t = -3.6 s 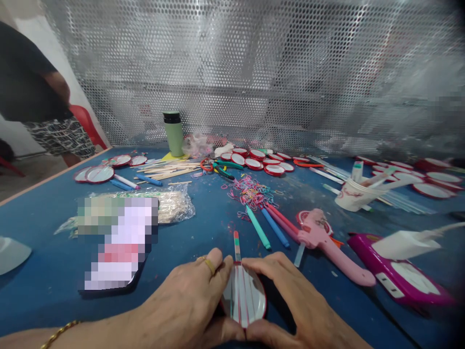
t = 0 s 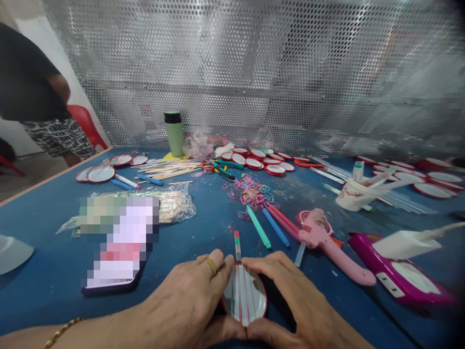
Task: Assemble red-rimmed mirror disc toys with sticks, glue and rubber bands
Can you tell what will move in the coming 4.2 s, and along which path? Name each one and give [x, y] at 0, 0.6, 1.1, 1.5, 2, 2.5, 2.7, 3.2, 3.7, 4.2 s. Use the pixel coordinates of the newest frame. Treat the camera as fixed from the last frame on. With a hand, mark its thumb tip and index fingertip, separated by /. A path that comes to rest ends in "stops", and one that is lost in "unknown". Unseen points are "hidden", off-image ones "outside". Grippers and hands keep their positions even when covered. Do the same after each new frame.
red-rimmed disc with wooden stick handle: [244, 295] [244, 295] [244, 295] [243, 294] [243, 294] [244, 293] [247, 284] [245, 282] [237, 289] [239, 298]
left hand: [249, 332]/[241, 265] [247, 331]/[241, 264] [248, 332]/[240, 265] [243, 336]/[239, 262] [242, 335]/[231, 270] [232, 318]/[235, 268] [231, 307]/[237, 252] [245, 307]/[240, 247] [229, 306]/[252, 257] [221, 337]/[250, 245]
right hand: [248, 323]/[242, 270] [247, 322]/[241, 272] [247, 319]/[241, 269] [250, 326]/[247, 268] [246, 328]/[250, 266] [251, 323]/[251, 269] [259, 315]/[254, 269] [258, 307]/[249, 267] [268, 311]/[273, 257] [232, 329]/[249, 260]

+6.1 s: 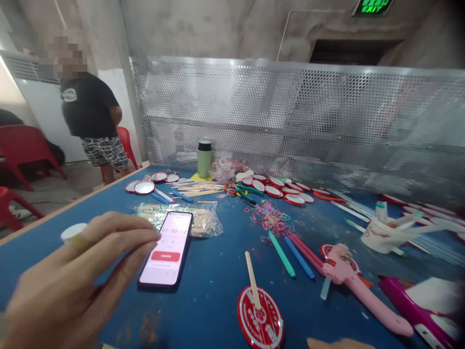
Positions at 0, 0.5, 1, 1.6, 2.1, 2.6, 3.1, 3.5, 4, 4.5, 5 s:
green-handled cutting pliers: [247, 193] [247, 193] [247, 193] [243, 192] [256, 191] [288, 188] [296, 190] [277, 212] [264, 229] [259, 228] [259, 228]
thin wooden stick: hidden hidden hidden [226, 197] [225, 191] [246, 180] [254, 184] [233, 196] [234, 200] [240, 201] [244, 203]
left hand: [144, 244]/[163, 241] [202, 195]/[203, 199] [203, 200]/[205, 203] [212, 200]/[216, 201] [213, 198]/[216, 198] [239, 191]/[241, 194] [247, 195]/[249, 198] [226, 200]/[226, 205] [225, 203]/[223, 212] [230, 206]/[228, 214] [232, 208]/[231, 215]

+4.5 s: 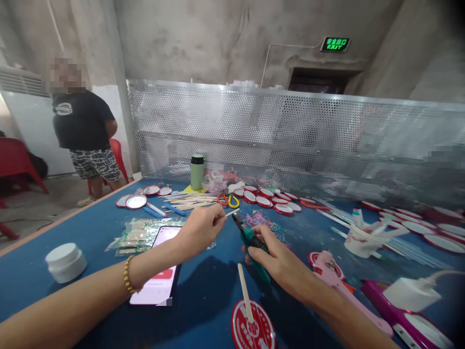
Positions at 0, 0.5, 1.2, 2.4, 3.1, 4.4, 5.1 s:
green-handled cutting pliers: [249, 239] [249, 240] [249, 238] [247, 237] [246, 235] [236, 230] [236, 231]
left hand: [221, 218]/[220, 226] [223, 220]/[222, 227] [228, 224]/[227, 238] [230, 222]/[223, 235] [230, 221]/[226, 234] [216, 219]/[216, 221] [216, 221]/[217, 222]
right hand: [248, 247]/[247, 240] [250, 248]/[247, 239] [251, 252]/[246, 232] [249, 251]/[242, 243] [244, 246]/[246, 247] [230, 233]/[231, 237] [227, 233]/[230, 238]

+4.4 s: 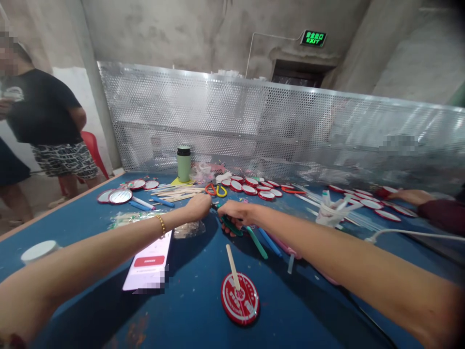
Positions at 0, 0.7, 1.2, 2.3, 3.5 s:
green-handled cutting pliers: [225, 215] [225, 216] [227, 219] [270, 172] [225, 201]
thin wooden stick: [213, 205] [212, 205] hidden [200, 183] hidden
left hand: [205, 207]/[205, 209] [205, 209]/[207, 210] [207, 208]/[208, 210] [190, 188]/[196, 190] [198, 202]/[201, 204]
right hand: [218, 219]/[220, 222] [216, 219]/[219, 223] [215, 218]/[219, 222] [266, 185]/[266, 184] [218, 206]/[221, 203]

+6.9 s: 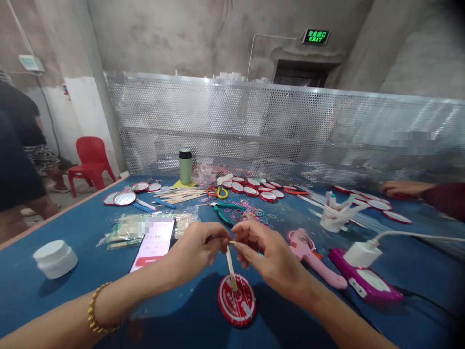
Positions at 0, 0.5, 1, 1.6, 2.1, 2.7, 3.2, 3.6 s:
thin wooden stick: [230, 242] [229, 251] [227, 248] [229, 254] [225, 251] [223, 249] [221, 241] [217, 241]
pink hot glue gun: [307, 251] [307, 251] [307, 251] [309, 251] [308, 248] [285, 243] [272, 244] [268, 243]
left hand: [225, 240]/[231, 249] [226, 250]/[226, 261] [219, 245]/[222, 252] [221, 252]/[227, 257] [216, 250]/[221, 254] [215, 247]/[215, 254] [212, 242]/[212, 249] [206, 240]/[208, 245]
right hand: [237, 244]/[232, 236] [233, 252]/[233, 264] [275, 248]/[271, 260] [314, 263]/[315, 260] [315, 257]/[313, 259] [273, 252]/[275, 268] [263, 250]/[267, 274] [258, 250]/[262, 271]

